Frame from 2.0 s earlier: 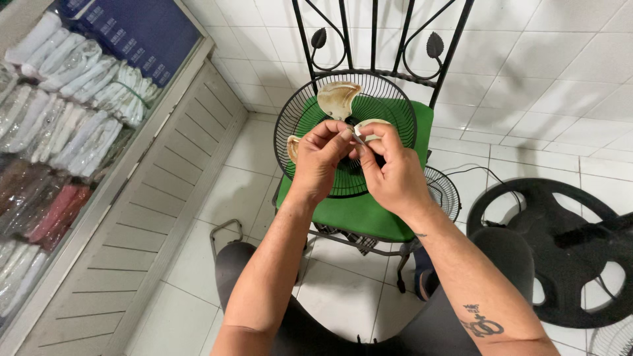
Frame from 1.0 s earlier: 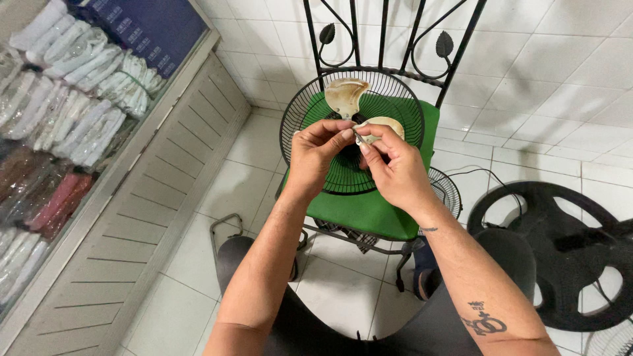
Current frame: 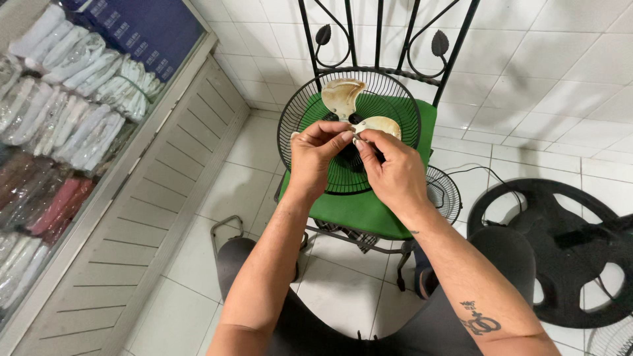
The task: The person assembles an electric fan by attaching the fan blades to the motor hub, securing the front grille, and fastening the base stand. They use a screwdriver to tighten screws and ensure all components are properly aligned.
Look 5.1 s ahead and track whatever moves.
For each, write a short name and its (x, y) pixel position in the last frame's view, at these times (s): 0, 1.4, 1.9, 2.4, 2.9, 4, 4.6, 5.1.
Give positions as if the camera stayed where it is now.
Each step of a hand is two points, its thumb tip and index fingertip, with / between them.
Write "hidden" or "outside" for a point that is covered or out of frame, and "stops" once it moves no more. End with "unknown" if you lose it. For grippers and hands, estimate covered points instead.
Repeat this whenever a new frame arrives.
fan head with black wire guard and cream blades: (349, 130) (349, 130) (349, 130) (349, 130) (355, 122) (354, 116) stops
black-handled screwdriver: (361, 141) (355, 138) (355, 133) (347, 142) (355, 135) (360, 126) (361, 125) (363, 123)
left hand: (347, 134)/(347, 128) (341, 132)/(341, 123) (342, 132)/(343, 119) (331, 170)/(309, 130) (290, 138)/(278, 131) (300, 138)/(307, 133) stops
right hand: (357, 143)/(362, 134) (354, 146)/(348, 124) (356, 142)/(351, 125) (353, 150)/(344, 137) (361, 142)/(354, 130) (361, 133)/(358, 121) (362, 130)/(362, 121) (366, 129)/(372, 123)

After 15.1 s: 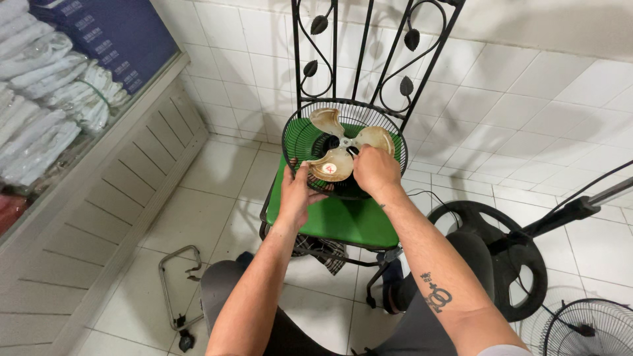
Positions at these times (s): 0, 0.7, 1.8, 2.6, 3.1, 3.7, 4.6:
fan head with black wire guard and cream blades: (345, 146) (345, 146) (341, 145) (330, 147) (336, 147) stops
black-handled screwdriver: (354, 154) (355, 153) (370, 163) (382, 146) (375, 154) (364, 158) (361, 160)
left hand: (304, 163)/(306, 160) (305, 163)/(307, 160) (299, 161)/(302, 160) (294, 177)/(257, 170) (327, 146)/(333, 137) stops
right hand: (355, 158)/(362, 158) (357, 158)/(363, 161) (376, 176)/(378, 156) (382, 153)/(387, 142) (379, 162)/(381, 150) (368, 165)/(372, 157) (364, 166)/(369, 159)

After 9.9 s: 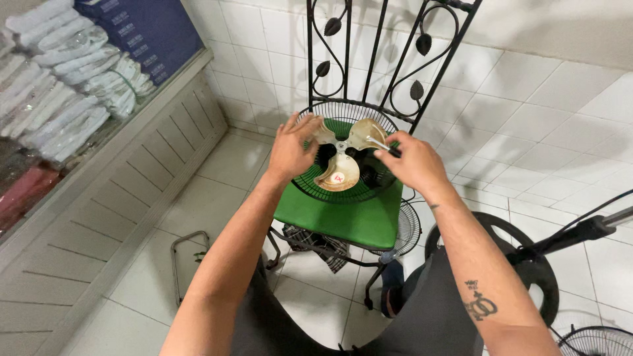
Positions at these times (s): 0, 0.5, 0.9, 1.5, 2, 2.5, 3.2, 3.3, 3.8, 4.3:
fan head with black wire guard and cream blades: (341, 149) (344, 148) (347, 134) (342, 132) (340, 134) (347, 124) (358, 114) (356, 112) (344, 125) (349, 137)
black-handled screwdriver: (387, 148) (412, 144) (417, 126) (410, 156) (390, 185) (410, 152) (416, 149) (415, 150) (411, 154) (400, 178)
left hand: (315, 143)/(321, 120) (293, 154)/(293, 152) (295, 153)/(292, 146) (276, 129)/(290, 118) (299, 143)/(313, 142) (279, 131)/(303, 124) (297, 143)/(318, 138) (302, 141)/(310, 138) (271, 131)/(285, 119) (297, 143)/(296, 125)
right hand: (378, 155)/(390, 144) (401, 149)/(401, 146) (404, 128)/(410, 127) (394, 158)/(399, 156) (396, 153)/(393, 169) (395, 152)/(393, 152) (399, 150)/(403, 137) (399, 151)/(403, 136) (397, 153)/(398, 138) (401, 148)/(397, 153)

